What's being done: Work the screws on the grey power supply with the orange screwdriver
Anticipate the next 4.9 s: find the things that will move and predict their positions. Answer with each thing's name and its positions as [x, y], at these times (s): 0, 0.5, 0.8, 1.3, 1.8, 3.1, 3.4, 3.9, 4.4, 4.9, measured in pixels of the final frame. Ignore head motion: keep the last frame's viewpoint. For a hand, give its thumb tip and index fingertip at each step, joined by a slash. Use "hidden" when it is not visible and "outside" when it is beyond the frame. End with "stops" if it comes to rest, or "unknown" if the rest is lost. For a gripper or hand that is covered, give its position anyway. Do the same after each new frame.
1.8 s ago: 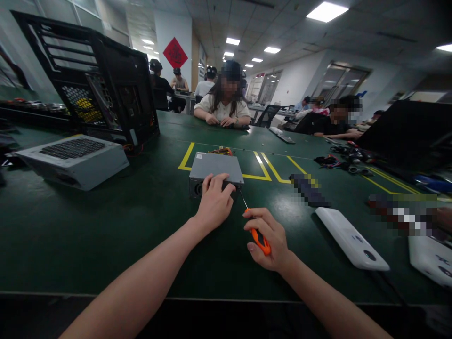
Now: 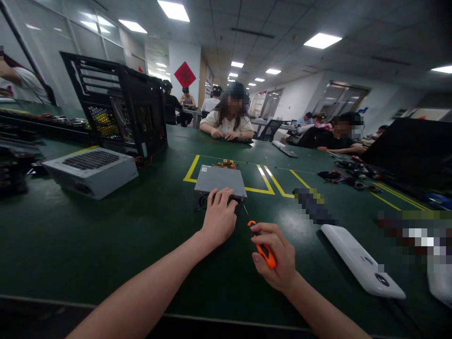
right hand: [255, 252]/[254, 242] [249, 256]/[248, 245] [251, 254]/[248, 247] [250, 255]/[249, 242] [248, 257]/[247, 250] [249, 256]/[246, 245] [249, 256]/[247, 250] [251, 256]/[246, 245] [251, 258]/[250, 247] [252, 255]/[252, 248]

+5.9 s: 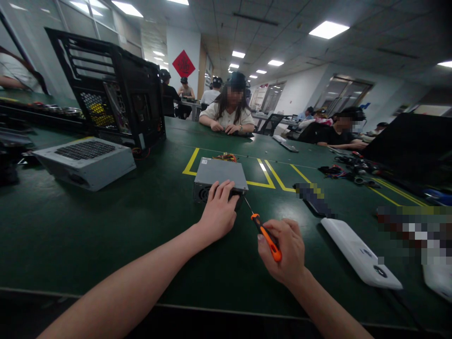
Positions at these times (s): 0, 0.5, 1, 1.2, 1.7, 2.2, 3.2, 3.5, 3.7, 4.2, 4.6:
orange and black screwdriver: [262, 229] [262, 228] [256, 224] [249, 221] [239, 218] [242, 220] [242, 219] [241, 220] [242, 218] stops
grey power supply with white label: [220, 180] [220, 180] [219, 177] [214, 175] stops
left hand: [232, 209]/[240, 196] [233, 202]/[238, 186] [228, 193]/[232, 182] [221, 190]/[225, 178] stops
right hand: [261, 238]/[262, 229] [260, 238]/[259, 229] [253, 233]/[254, 226] [245, 232]/[244, 224] [234, 231]/[233, 225] [235, 233]/[235, 226] [234, 232]/[237, 220] [235, 234]/[235, 224] [236, 231]/[237, 217] stops

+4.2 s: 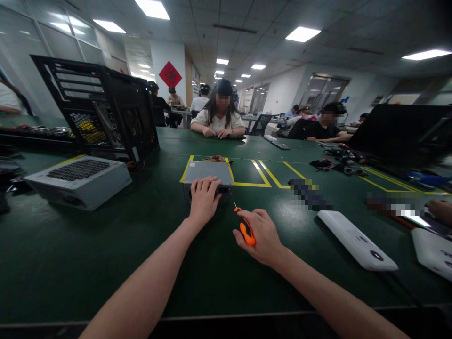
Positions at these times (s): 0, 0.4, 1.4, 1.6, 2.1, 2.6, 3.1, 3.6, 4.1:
right hand: [237, 231]/[237, 216] [239, 232]/[238, 218] [242, 229]/[240, 220] [239, 233]/[238, 227] [240, 235]/[240, 229] [239, 235]/[238, 225] [241, 230]/[241, 217] [245, 230]/[243, 221] [244, 230]/[241, 224]

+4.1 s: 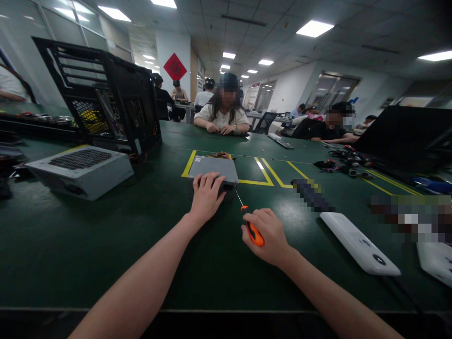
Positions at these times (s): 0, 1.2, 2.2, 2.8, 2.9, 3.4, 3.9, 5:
left hand: [222, 192]/[226, 179] [230, 191]/[224, 179] stops
right hand: [245, 228]/[242, 221] [246, 225]/[246, 212] [247, 229]/[246, 222] [245, 229]/[243, 224] [246, 226]/[244, 215] [246, 227]/[245, 219] [246, 229]/[243, 224] [245, 227]/[243, 215]

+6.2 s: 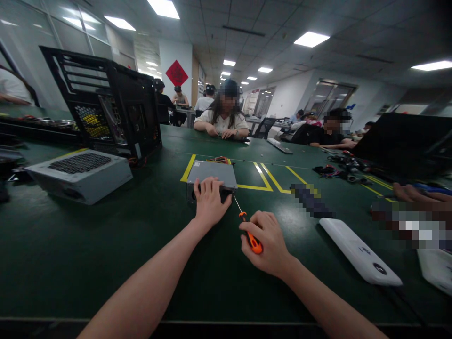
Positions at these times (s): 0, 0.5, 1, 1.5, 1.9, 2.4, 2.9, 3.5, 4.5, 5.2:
orange and black screwdriver: [246, 224] [246, 224] [247, 224] [246, 223] [246, 227] [236, 227] [234, 223] [231, 225] [232, 224] [234, 223]
left hand: [228, 195]/[223, 184] [229, 194]/[223, 184] [229, 195]/[222, 184] [229, 194]/[222, 184] [229, 194]/[222, 185] [222, 198]/[223, 185] [221, 197]/[222, 184] [220, 198]/[223, 184] [221, 192]/[226, 199] [220, 195]/[226, 197]
right hand: [245, 236]/[241, 230] [243, 236]/[240, 227] [244, 233]/[242, 221] [241, 235]/[240, 223] [243, 238]/[240, 231] [233, 238]/[230, 229] [232, 235]/[230, 225] [228, 237]/[226, 231] [228, 236]/[225, 227] [231, 230]/[229, 223]

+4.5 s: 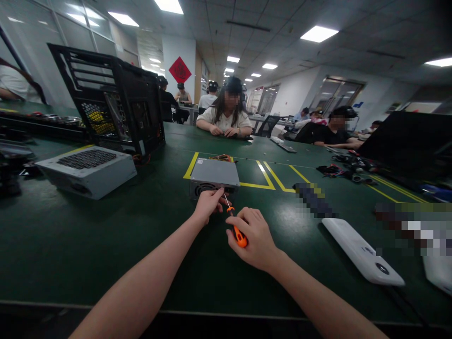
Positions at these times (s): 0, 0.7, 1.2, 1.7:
right hand: [230, 232]/[227, 224] [234, 227]/[232, 220] [233, 226]/[234, 215] [239, 225]/[237, 216]

